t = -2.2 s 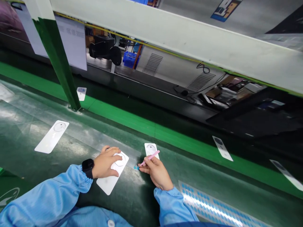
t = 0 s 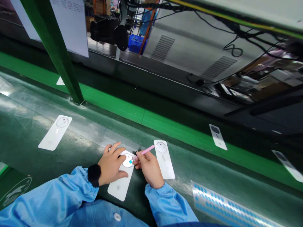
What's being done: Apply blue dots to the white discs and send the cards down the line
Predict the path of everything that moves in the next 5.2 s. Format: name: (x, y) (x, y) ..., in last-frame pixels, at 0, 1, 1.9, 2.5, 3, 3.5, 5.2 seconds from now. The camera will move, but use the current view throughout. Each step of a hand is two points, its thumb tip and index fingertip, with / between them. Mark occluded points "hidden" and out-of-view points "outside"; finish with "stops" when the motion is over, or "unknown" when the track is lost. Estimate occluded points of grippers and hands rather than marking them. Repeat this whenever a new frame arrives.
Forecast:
white card with disc: (122, 177) (121, 176) (120, 175) (119, 174) (112, 149) (117, 92) (92, 93)
clear plastic backing sheet: (90, 132) (90, 132) (90, 132) (90, 132) hidden hidden (120, 142)
blue dot sticker: (131, 162) (131, 161) hidden hidden (120, 137) hidden hidden
left hand: (128, 174)/(125, 161) (127, 174)/(129, 164) (125, 173)/(127, 161) (124, 173)/(124, 163) (117, 139)/(122, 134) (129, 103)/(122, 102) (113, 134)/(115, 133)
right hand: (134, 151)/(136, 155) (135, 152)/(136, 156) (141, 154)/(139, 155) (141, 154)/(139, 155) (137, 151)/(135, 154) (142, 155)/(139, 158) unknown

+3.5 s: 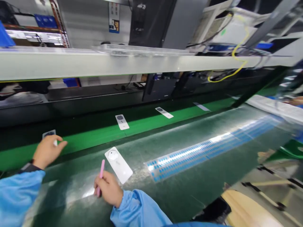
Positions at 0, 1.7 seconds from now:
white card with disc: (50, 137) (10, 159)
left hand: (63, 141)/(58, 144) (62, 182)/(65, 179)

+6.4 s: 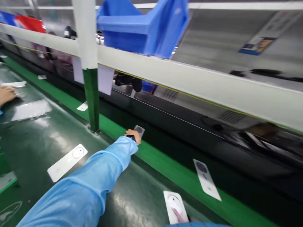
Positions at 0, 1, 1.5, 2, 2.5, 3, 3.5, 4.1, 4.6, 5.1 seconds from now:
pink tweezers: hidden hidden (97, 171) outside outside outside outside (161, 203) (162, 196) (161, 196)
white card with disc: hidden hidden (94, 170) (96, 167) (100, 174) (111, 187) (115, 197) (115, 206) (115, 209) (116, 209)
white card with disc: hidden (130, 127) (100, 137) (58, 150) stops

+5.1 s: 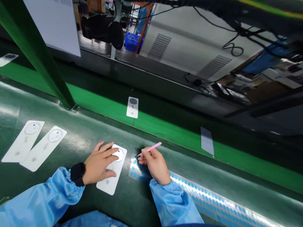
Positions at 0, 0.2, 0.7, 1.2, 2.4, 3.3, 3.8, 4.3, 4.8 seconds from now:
pink tweezers: (150, 149) (150, 149) (135, 145) (134, 145) (134, 145) (136, 146) (136, 146) (136, 145) (140, 145)
white card with disc: (112, 170) (110, 170) (108, 170) (108, 169) (110, 170) (113, 171) (113, 174) (114, 178) (113, 184)
blue dot sticker: (136, 157) (136, 159) (121, 157) (120, 156) (121, 156) (120, 155) (120, 155) hidden hidden
right hand: (141, 148)/(142, 152) (142, 149)/(142, 153) (124, 144)/(127, 150) (124, 145)/(125, 151) (124, 146)/(125, 151) (126, 145)/(126, 150) (127, 145)/(127, 149) (127, 145)/(127, 148) (131, 146)/(130, 148)

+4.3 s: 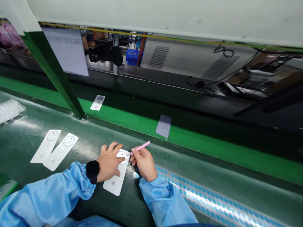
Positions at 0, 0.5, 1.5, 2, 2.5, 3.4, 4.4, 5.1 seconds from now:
pink tweezers: (140, 148) (142, 147) (143, 151) (142, 151) (143, 149) (152, 156) (136, 155) (134, 155)
white card with disc: (117, 172) (116, 177) (114, 99) stops
white card with disc: (98, 103) (98, 103) hidden hidden hidden (110, 173) (112, 183) (113, 184)
right hand: (131, 148)/(132, 151) (134, 147)/(134, 151) (137, 151)/(138, 155) (136, 153)/(136, 155) (138, 148)/(136, 151) (141, 157)/(144, 159) (126, 156)/(131, 160) (124, 156)/(128, 161)

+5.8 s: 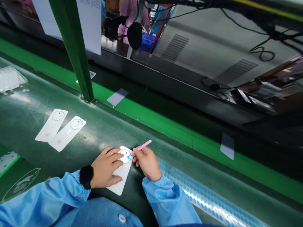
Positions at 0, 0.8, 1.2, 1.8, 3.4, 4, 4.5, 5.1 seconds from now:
pink tweezers: (141, 148) (141, 147) (143, 148) (145, 150) (151, 150) (152, 149) (161, 155) (157, 154)
white card with disc: (120, 170) (120, 170) (120, 170) (118, 170) (127, 85) stops
white card with disc: (117, 96) (117, 96) (117, 96) (117, 96) (117, 96) (116, 139) (115, 162) (125, 176)
left hand: (121, 179)/(122, 166) (125, 178)/(128, 161) (124, 179)/(127, 159) (122, 177)/(126, 158) unknown
right hand: (132, 148)/(132, 152) (132, 149)/(132, 152) (133, 148)/(133, 152) (137, 149)/(135, 152) (146, 149)/(141, 153) (151, 149)/(146, 153) (150, 154)/(150, 155) (147, 153)/(149, 155)

